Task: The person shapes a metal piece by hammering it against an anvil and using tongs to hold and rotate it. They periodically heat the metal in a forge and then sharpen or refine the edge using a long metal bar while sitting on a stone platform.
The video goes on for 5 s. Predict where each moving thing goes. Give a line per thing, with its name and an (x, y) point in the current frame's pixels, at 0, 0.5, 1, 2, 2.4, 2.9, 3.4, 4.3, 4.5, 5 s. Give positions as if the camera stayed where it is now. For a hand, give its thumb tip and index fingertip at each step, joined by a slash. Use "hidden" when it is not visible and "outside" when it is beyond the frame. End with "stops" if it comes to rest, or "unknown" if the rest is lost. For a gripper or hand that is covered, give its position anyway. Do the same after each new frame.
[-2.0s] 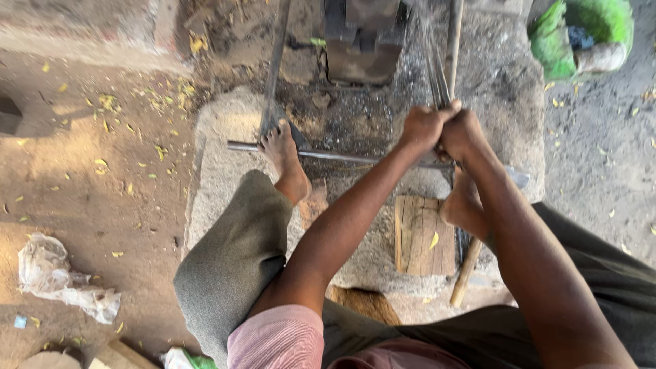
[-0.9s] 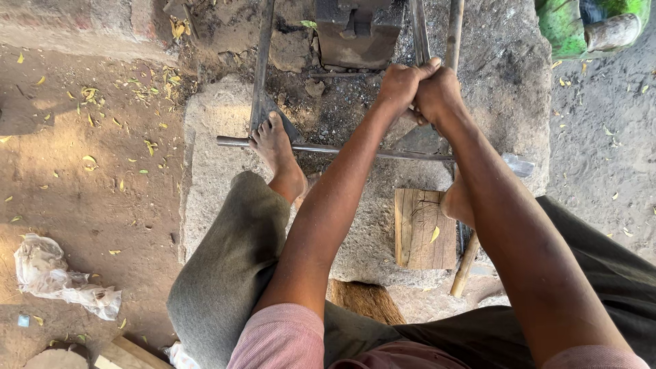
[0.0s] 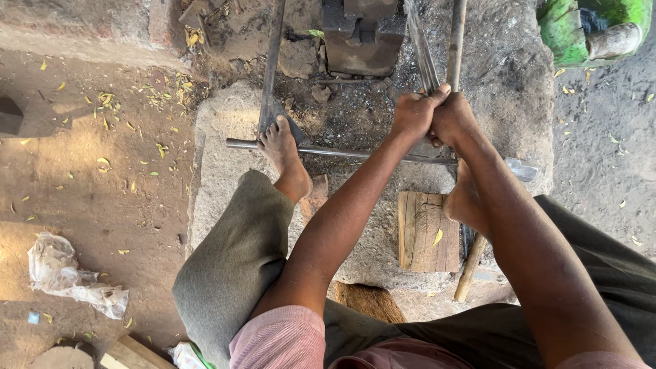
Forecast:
long metal tongs: (428, 72) (440, 77) (444, 93) (433, 71) (421, 61) (410, 50) (427, 69) (445, 94) (441, 89) (434, 61)
left hand: (445, 88)/(438, 115) (462, 94)/(454, 116) (466, 113)/(462, 136) (444, 92)/(437, 116) (428, 77)/(420, 105) (418, 62)/(414, 87) (439, 85)/(431, 114) (468, 116)/(461, 138) (464, 111)/(450, 138) (446, 79)/(433, 107)
right hand: (427, 104)/(431, 115) (440, 115)/(442, 125) (445, 137)/(447, 141) (426, 107)/(421, 122) (410, 91)/(405, 104) (397, 78)/(395, 87) (420, 100)/(417, 116) (447, 137)/(452, 140) (444, 131)/(448, 138) (429, 100)/(429, 113)

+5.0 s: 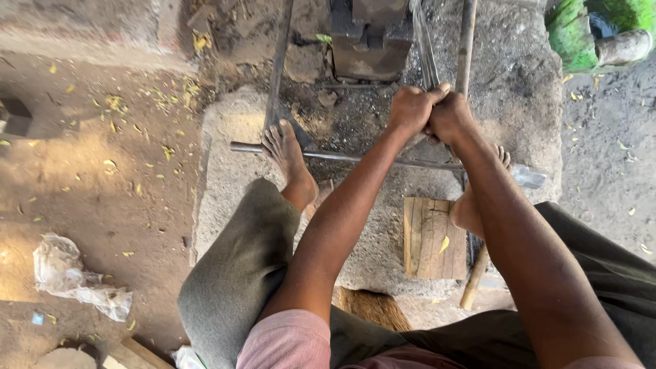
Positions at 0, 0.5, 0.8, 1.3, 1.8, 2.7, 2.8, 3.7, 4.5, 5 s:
long metal tongs: (429, 70) (399, 69) (383, 70) (389, 58) (388, 56) (384, 58) (380, 61) (385, 53) (393, 47) (397, 54)
left hand: (442, 87)/(430, 114) (415, 71)/(410, 98) (402, 83)/(395, 99) (404, 61)/(393, 84) (400, 63)/(391, 93) (400, 70)/(389, 96) (397, 72)/(388, 98) (403, 61)/(397, 84) (411, 54)/(404, 69) (411, 60)/(406, 79)
right hand: (426, 107)/(427, 120) (409, 114)/(406, 120) (387, 137)/(383, 141) (395, 111)/(393, 119) (396, 96)/(388, 101) (389, 106)/(392, 111) (387, 103)/(392, 112) (390, 98)/(396, 109) (401, 91)/(406, 103) (402, 104)/(407, 115)

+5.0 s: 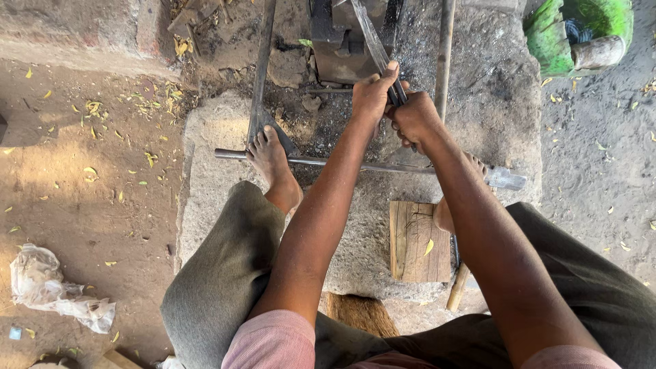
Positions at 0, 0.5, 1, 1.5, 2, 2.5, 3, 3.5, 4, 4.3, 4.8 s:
long metal tongs: (381, 59) (375, 64) (370, 70) (355, 79) (344, 93) (345, 79) (358, 67) (368, 57) (375, 48) (381, 38) (369, 26)
left hand: (395, 66)/(391, 85) (390, 69)/(387, 93) (385, 80)/(387, 102) (369, 90)/(369, 109) (351, 106)/(354, 116) (353, 96)/(356, 105) (368, 78)/(370, 94) (381, 64)/(380, 80) (389, 57)/(389, 74) (390, 48)/(392, 62) (381, 31)/(379, 51)
right hand: (387, 110)/(392, 121) (388, 117)/(389, 119) (379, 124)/(383, 132) (359, 131)/(367, 129) (341, 146)/(348, 137) (347, 134)/(351, 124) (363, 122)/(366, 119) (371, 111)/(376, 109) (383, 102)/(391, 112) (390, 90)/(396, 101) (384, 79)/(387, 89)

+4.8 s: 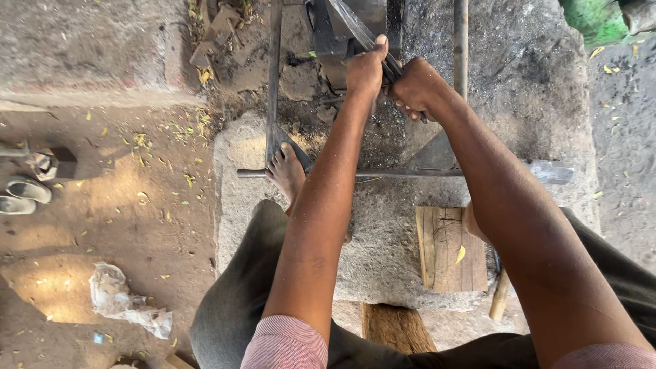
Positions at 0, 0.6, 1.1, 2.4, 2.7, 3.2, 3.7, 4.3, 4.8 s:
long metal tongs: (369, 41) (373, 58) (379, 61) (385, 64) (382, 64) (374, 72) (365, 80) (351, 88) (345, 96)
curved metal sickle blade: hidden (326, 9) (336, 0) hidden (344, 10) (338, 14) (341, 13) (343, 15) (347, 16)
left hand: (383, 42)/(385, 61) (390, 60)/(393, 74) (396, 67)/(393, 78) (401, 72)/(403, 88) (399, 70)/(398, 95) (390, 76)/(393, 96) (377, 86)/(378, 104) (362, 100)/(365, 115) (355, 108)/(352, 120)
right hand: (390, 94)/(395, 103) (392, 109)/(399, 120) (405, 112)/(412, 123) (407, 121)/(412, 125) (401, 124)/(409, 133) (388, 129)/(399, 134) (371, 133)/(375, 126) (352, 148)/(357, 133) (344, 155)/(350, 142)

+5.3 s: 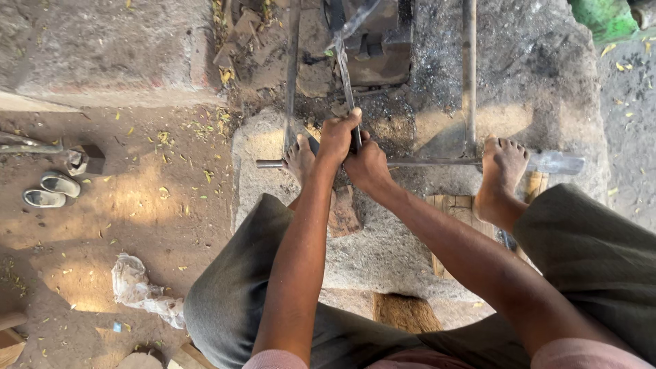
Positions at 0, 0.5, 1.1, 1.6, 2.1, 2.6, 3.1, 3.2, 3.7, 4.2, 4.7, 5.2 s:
long metal tongs: (351, 100) (366, 82) (373, 68) (379, 60) (387, 55) (393, 52) (399, 52) (398, 54) (386, 52) (397, 57) (398, 51) (401, 53)
curved metal sickle blade: (358, 19) (355, 14) (344, 17) hidden hidden hidden hidden hidden hidden hidden hidden hidden
left hand: (356, 110)/(360, 124) (377, 89)/(379, 100) (387, 73)/(389, 90) (393, 66)/(395, 81) (401, 59)/(402, 76) (408, 56)/(410, 74) (412, 57)/(412, 74) (411, 57)/(410, 76) (396, 55)/(397, 73) (388, 40)/(388, 59) (410, 51)/(409, 70) (399, 36)/(398, 60)
right hand: (346, 152)/(355, 144) (370, 133)/(375, 132) (378, 118)/(386, 122) (381, 111)/(396, 116) (395, 106)/(407, 116) (408, 103)/(415, 112) (409, 100)/(419, 110) (409, 101)/(420, 111) (400, 97)/(411, 109) (396, 83)/(404, 91) (410, 97)/(422, 106) (408, 87)/(413, 92)

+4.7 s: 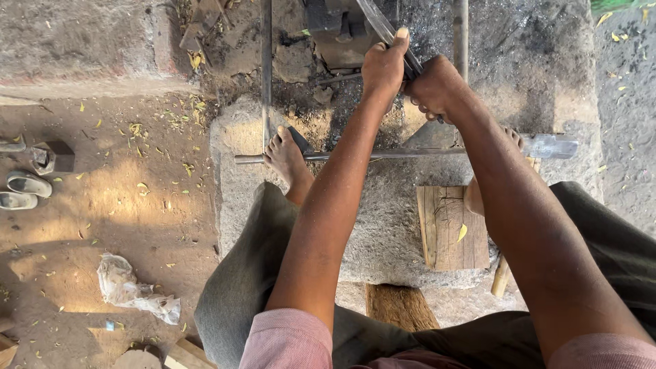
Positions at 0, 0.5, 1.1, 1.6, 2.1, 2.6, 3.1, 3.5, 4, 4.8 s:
long metal tongs: (390, 37) (393, 39) (376, 37) (363, 50) (340, 72) (349, 115) (520, 103) (548, 80) hidden hidden
curved metal sickle blade: hidden hidden hidden hidden outside outside (567, 19) hidden hidden hidden
left hand: (403, 36)/(402, 57) (390, 18)/(389, 46) (384, 26)/(381, 55) (376, 49)/(377, 73) (355, 74)/(359, 89) (348, 137)/(346, 138) (276, 152)/(273, 148) (271, 168)/(259, 163) (284, 144)/(272, 140) (313, 176)/(301, 169)
right hand: (403, 90)/(416, 100) (401, 79)/(406, 85) (392, 87)/(401, 92) (385, 109)/(390, 112) (360, 126)/(371, 132) (354, 167)/(360, 170) (515, 121)/(514, 128) (540, 103)/(542, 107) (528, 102)/(530, 99) (426, 156)/(427, 151)

